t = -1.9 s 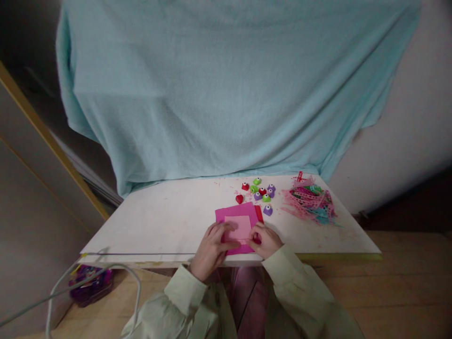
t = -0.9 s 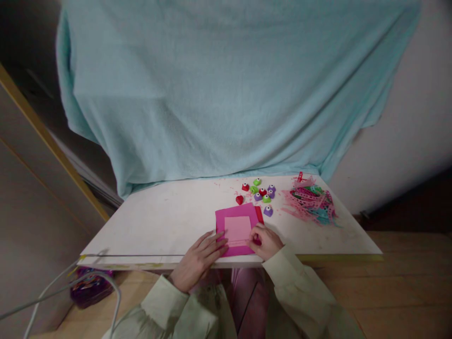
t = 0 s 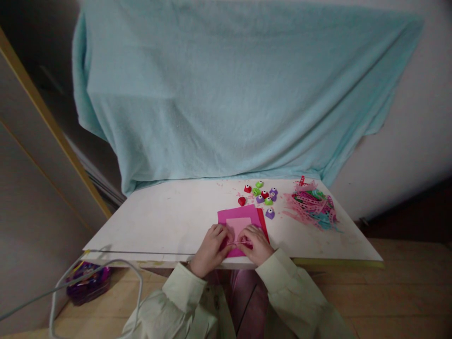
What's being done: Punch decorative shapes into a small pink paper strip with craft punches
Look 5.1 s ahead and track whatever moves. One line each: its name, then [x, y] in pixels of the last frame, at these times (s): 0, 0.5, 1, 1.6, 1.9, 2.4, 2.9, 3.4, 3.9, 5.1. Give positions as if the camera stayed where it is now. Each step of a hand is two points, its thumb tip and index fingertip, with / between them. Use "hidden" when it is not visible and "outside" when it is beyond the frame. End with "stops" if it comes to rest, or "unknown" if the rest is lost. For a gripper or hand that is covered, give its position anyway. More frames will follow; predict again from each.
left hand: [234, 243]/[233, 242] [232, 242]/[231, 242] [232, 243]/[231, 244] [232, 244]/[232, 242] [233, 244]/[238, 242] [231, 245]/[240, 246] [231, 244]/[232, 237] [230, 244]/[233, 237] [236, 245]/[235, 237] [226, 263]/[236, 247]
right hand: [239, 244]/[241, 243] [239, 243]/[241, 243] [239, 243]/[242, 243] [242, 243]/[243, 242] [246, 244]/[243, 235] stops

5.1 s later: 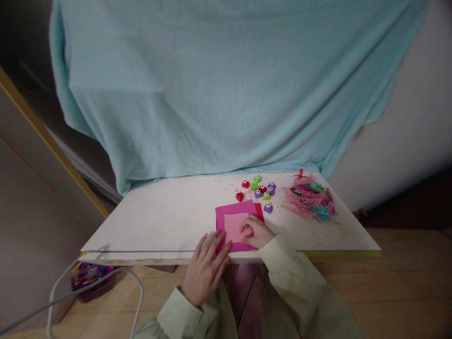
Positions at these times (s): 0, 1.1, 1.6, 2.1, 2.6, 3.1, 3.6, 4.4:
left hand: [224, 259]/[234, 243] [222, 261]/[228, 244] [242, 260]/[246, 243] [224, 261]/[232, 245] [218, 242]/[224, 236] [222, 232]/[230, 229] [224, 239]/[228, 229] [223, 241]/[227, 229]
right hand: [245, 240]/[242, 232] [258, 239]/[251, 235] [258, 239]/[252, 235] [257, 238]/[252, 235] [254, 236]/[248, 228] [235, 245]/[231, 234] [229, 242]/[228, 244] [231, 244]/[229, 245]

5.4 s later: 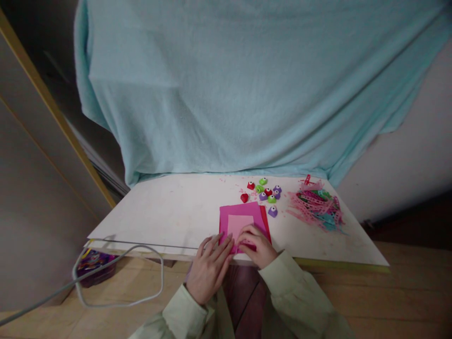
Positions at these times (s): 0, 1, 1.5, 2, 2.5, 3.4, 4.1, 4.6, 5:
light pink paper sheet: [240, 228] [241, 228] [241, 229] [242, 230] [243, 231] [234, 215] [239, 223] [240, 227] [240, 227]
thin punched pink paper strip: [241, 245] [247, 243] [258, 245] [279, 238] [296, 215] hidden hidden hidden hidden
purple craft punch: [273, 211] [273, 211] [273, 211] [273, 211] [273, 211] [278, 194] [269, 203] [272, 199] [272, 199]
left hand: [229, 259]/[238, 242] [238, 261]/[244, 240] [236, 260]/[245, 241] [237, 260]/[244, 241] [239, 233]/[235, 215] [226, 214]/[227, 214] [232, 217]/[233, 222] [233, 219]/[235, 224] [234, 219]/[234, 225]
right hand: [243, 245]/[238, 245] [249, 247]/[247, 247] [261, 253]/[261, 253] [289, 238]/[287, 238] [305, 205]/[322, 191] [276, 201]/[277, 194] [265, 208]/[266, 201] [269, 203]/[268, 202] [270, 202]/[268, 202]

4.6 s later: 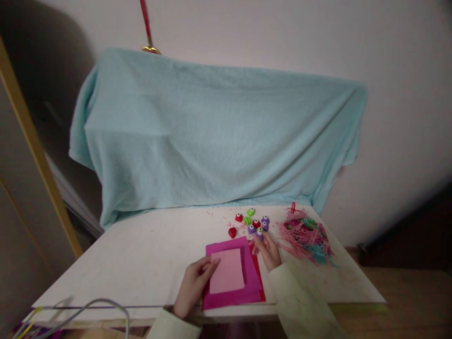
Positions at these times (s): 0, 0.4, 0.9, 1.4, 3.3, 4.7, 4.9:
light pink paper sheet: [227, 271] [226, 271] [226, 272] [226, 271] [225, 269] [221, 263] [221, 263]
purple craft punch: [259, 234] [259, 233] [261, 233] [265, 217] hidden [239, 236] [236, 240]
left hand: [219, 262]/[221, 267] [219, 262]/[220, 269] [219, 263]/[220, 269] [219, 262]/[220, 269] [216, 262]/[218, 267] [212, 257]/[215, 261] [213, 257]/[216, 259]
right hand: [256, 238]/[255, 237] [257, 238]/[255, 237] [258, 238]/[259, 231] [263, 219]/[264, 219] unknown

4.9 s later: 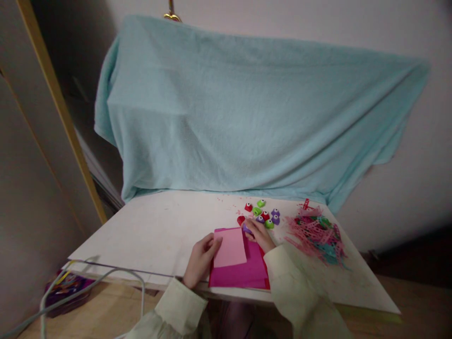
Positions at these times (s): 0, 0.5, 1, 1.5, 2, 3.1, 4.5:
purple craft punch: [246, 228] [244, 229] [242, 231] [242, 231] [242, 233] [254, 222] [241, 229]
right hand: [248, 221]/[244, 228] [245, 223]/[241, 230] [240, 234]/[239, 238] [240, 231]/[239, 238] [239, 232]/[240, 240] [258, 216]/[253, 226] [242, 225]/[240, 232]

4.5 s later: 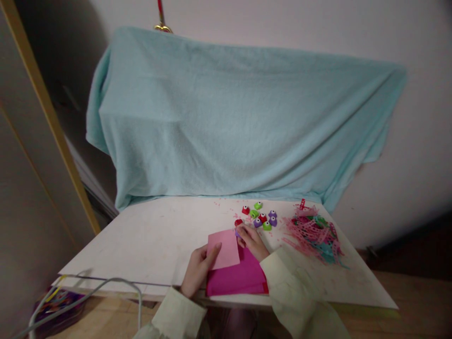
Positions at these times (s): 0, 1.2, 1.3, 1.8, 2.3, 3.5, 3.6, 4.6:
purple craft punch: [239, 233] [239, 235] [239, 235] [239, 234] [240, 235] [256, 224] [255, 226] [244, 231]
right hand: [239, 229]/[237, 236] [235, 237]/[234, 239] [235, 237]/[234, 238] [235, 238]/[235, 240] [235, 238]/[236, 241] [251, 222]/[249, 227] [250, 223]/[248, 228] [239, 228]/[242, 222]

